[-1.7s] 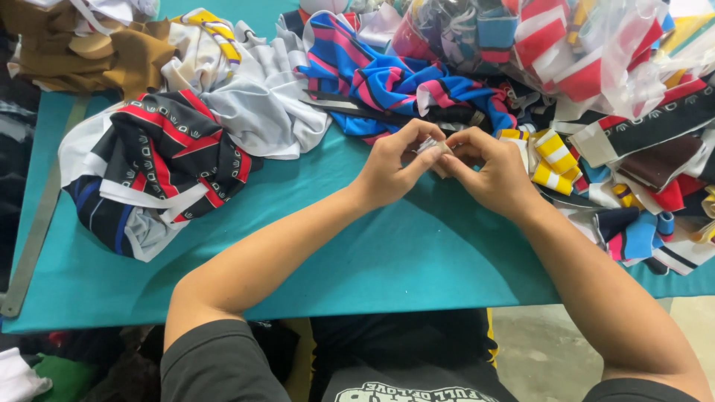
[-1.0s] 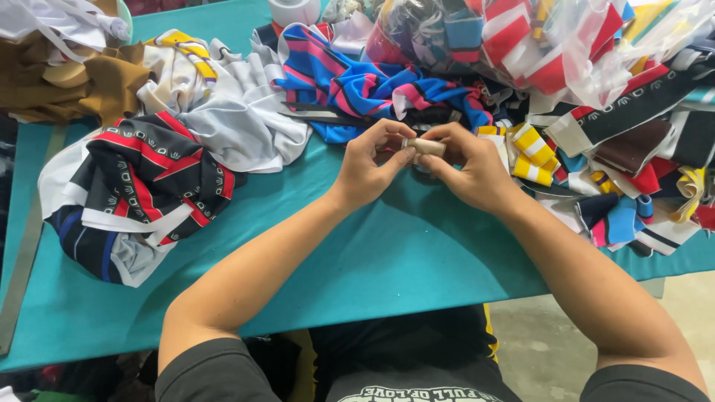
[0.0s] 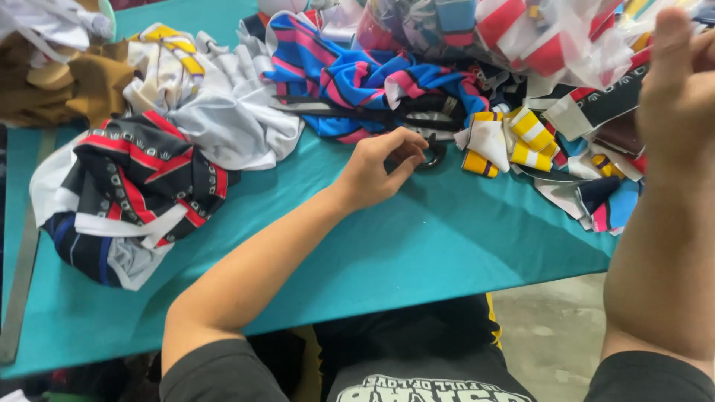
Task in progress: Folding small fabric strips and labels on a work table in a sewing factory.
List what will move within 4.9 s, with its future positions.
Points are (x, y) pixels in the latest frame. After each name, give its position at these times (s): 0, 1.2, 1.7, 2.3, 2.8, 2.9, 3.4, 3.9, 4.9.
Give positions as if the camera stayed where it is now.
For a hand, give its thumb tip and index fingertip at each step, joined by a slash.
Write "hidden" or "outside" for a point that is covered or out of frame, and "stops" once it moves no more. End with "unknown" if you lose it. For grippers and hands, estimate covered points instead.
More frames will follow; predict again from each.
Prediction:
yellow fabric strip with purple stripe and white ends: (484, 145) (475, 157) (437, 169) (419, 162) (432, 175) (437, 174) (405, 193) (323, 187) (321, 190)
left hand: (417, 162)/(423, 151) (424, 168)/(428, 158) (429, 174)/(436, 150) (391, 153)/(399, 165) (434, 196)/(431, 176) (434, 199)/(434, 175) (397, 219)/(393, 203) (314, 171)/(314, 172) (314, 175)/(321, 175)
right hand: (658, 33)/(659, 71) (467, 124)/(470, 115) (427, 164)/(422, 152) (444, 155)/(426, 142) (475, 137)/(448, 125) (472, 131)/(448, 121) (478, 122)/(452, 113) (466, 121)/(440, 97) (367, 167)/(359, 162)

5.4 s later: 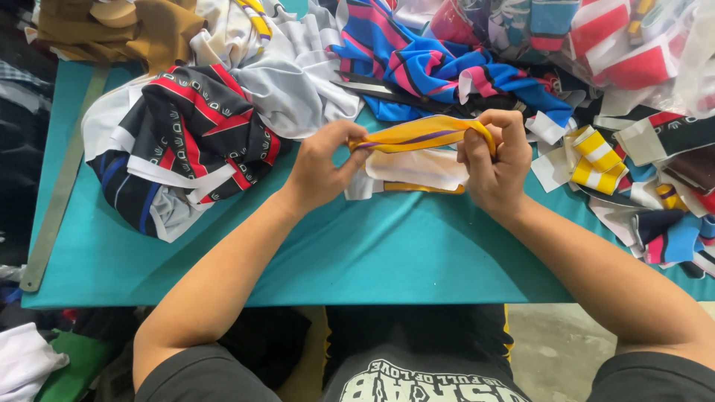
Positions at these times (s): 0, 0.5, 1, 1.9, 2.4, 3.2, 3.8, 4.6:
yellow fabric strip with purple stripe and white ends: (416, 147) (413, 144) (396, 146) (392, 185) (375, 181) (366, 167) (342, 148) (402, 162)
left hand: (371, 147)/(370, 142) (363, 160)/(345, 167) (337, 113)/(338, 123) (367, 147)/(376, 138) (361, 153)/(385, 145) (317, 141)/(360, 140) (270, 106)/(310, 96) (324, 142)/(343, 105)
right hand: (475, 130)/(474, 122) (490, 116)/(490, 109) (452, 143)/(442, 160) (424, 215)/(405, 221) (395, 193)/(387, 189) (406, 198)/(407, 186) (418, 186)/(415, 179) (433, 156)/(425, 148)

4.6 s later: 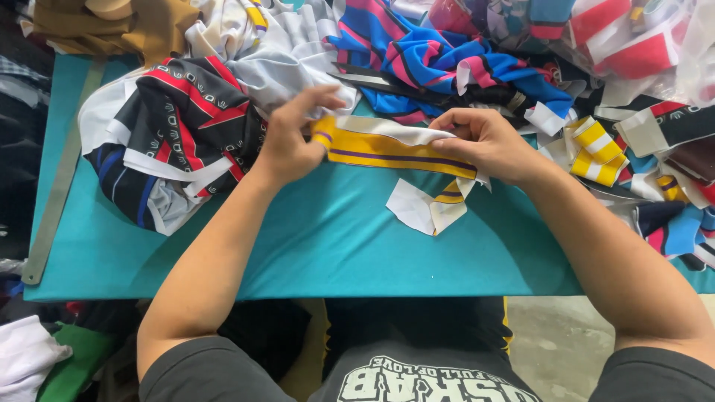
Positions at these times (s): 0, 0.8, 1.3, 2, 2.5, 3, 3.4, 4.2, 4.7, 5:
yellow fabric strip with purple stripe and white ends: (400, 153) (412, 182) (398, 177) (390, 174) (388, 172) (385, 172) (383, 174) (392, 166) (381, 146) (390, 136)
left hand: (321, 134)/(340, 95) (400, 188)/(397, 175) (394, 191)/(379, 178) (404, 200)/(398, 173) (393, 182)/(392, 179) (396, 188)/(403, 176) (392, 181)/(401, 149) (379, 174)/(386, 120) (344, 134)/(349, 124) (356, 137)/(357, 111)
right hand: (431, 147)/(423, 139) (415, 166)/(402, 162) (411, 171)/(399, 143) (413, 172)/(394, 133) (417, 161)/(405, 122) (412, 166)/(400, 133) (403, 176)/(390, 132) (418, 159)/(410, 158) (415, 169)/(415, 166) (426, 140)/(427, 141)

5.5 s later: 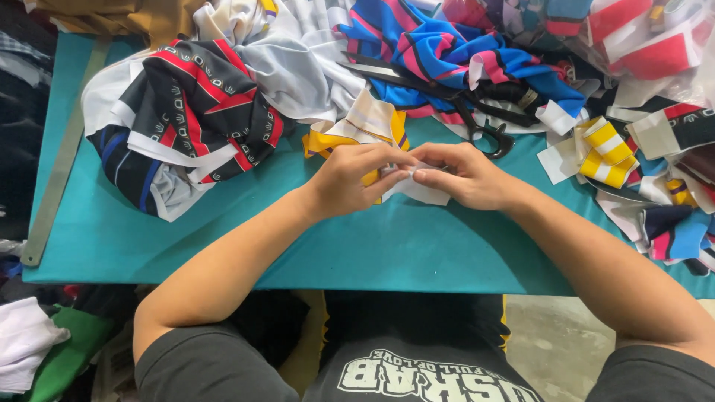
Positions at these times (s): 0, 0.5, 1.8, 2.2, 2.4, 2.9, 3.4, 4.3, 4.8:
yellow fabric strip with purple stripe and white ends: (374, 141) (377, 145) (371, 140) (368, 143) (368, 142) (368, 144) (425, 142) (425, 170) (420, 166)
left hand: (407, 175)/(419, 165) (402, 172)/(408, 156) (400, 175)/(406, 169) (402, 172)/(400, 167) (404, 173)/(394, 164) (407, 178)/(396, 157) (361, 168)/(356, 164) (270, 193)/(269, 191) (282, 170)/(269, 157)
right hand: (409, 170)/(396, 170) (415, 178)/(408, 173) (417, 152)/(410, 151) (408, 161)/(399, 167) (405, 171)/(396, 173) (418, 153)/(415, 164) (540, 101)/(534, 114) (593, 146)/(592, 148) (587, 152)/(581, 159)

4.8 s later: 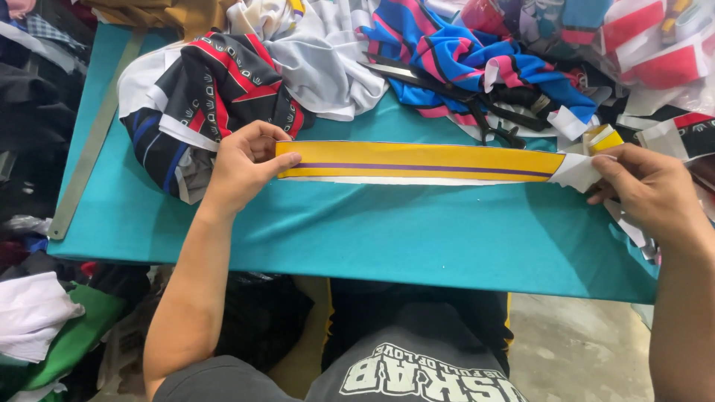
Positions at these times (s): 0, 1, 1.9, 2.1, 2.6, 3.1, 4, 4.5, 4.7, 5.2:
yellow fabric strip with purple stripe and white ends: (433, 163) (424, 176) (440, 164) (439, 164) (461, 180) (485, 179) (527, 178) (507, 179) (494, 179) (440, 172)
left hand: (302, 159)/(290, 146) (302, 154)/(297, 152) (291, 149)/(293, 147) (293, 151)/(294, 149) (311, 172)/(310, 164) (329, 166)/(326, 162) (388, 173)/(391, 153) (364, 170)/(357, 165) (343, 172)/(341, 164) (289, 153)/(293, 154)
right hand: (596, 158)/(589, 165) (571, 174)/(556, 181) (600, 166)/(596, 168) (598, 164)/(595, 167) (614, 176)/(619, 171) (652, 168)/(660, 162) (686, 163)/(694, 161) (658, 162)/(664, 158) (650, 165)/(650, 159) (600, 176)/(600, 176)

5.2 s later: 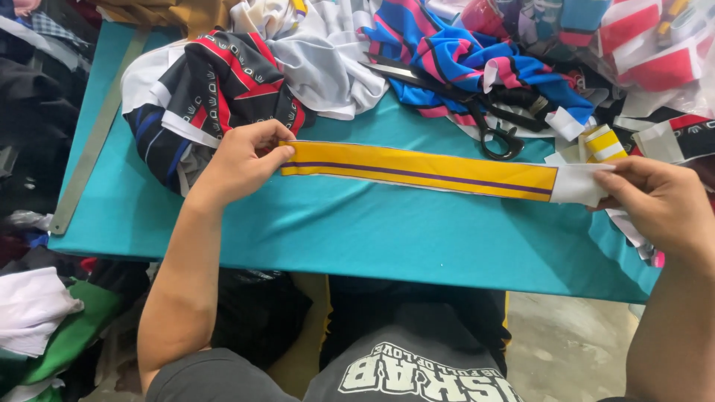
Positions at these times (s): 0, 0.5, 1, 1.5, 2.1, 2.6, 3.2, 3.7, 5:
yellow fabric strip with purple stripe and white ends: (440, 171) (460, 181) (471, 182) (516, 180) (459, 181) (414, 183) (408, 190) (437, 181) (417, 182)
left hand: (291, 150)/(295, 152) (317, 168)/(318, 170) (329, 174)/(330, 173) (363, 174)/(362, 167) (364, 169)/(366, 167) (360, 170)/(367, 162) (357, 172)/(362, 167) (361, 167)/(364, 165) (355, 158)/(351, 154)
right hand: (597, 177)/(598, 177) (621, 174)/(619, 170) (629, 172)/(630, 171) (677, 148)/(688, 146) (537, 154)/(533, 142) (429, 158)/(410, 151) (381, 165)/(369, 155) (375, 168)/(358, 147) (378, 181)/(374, 181)

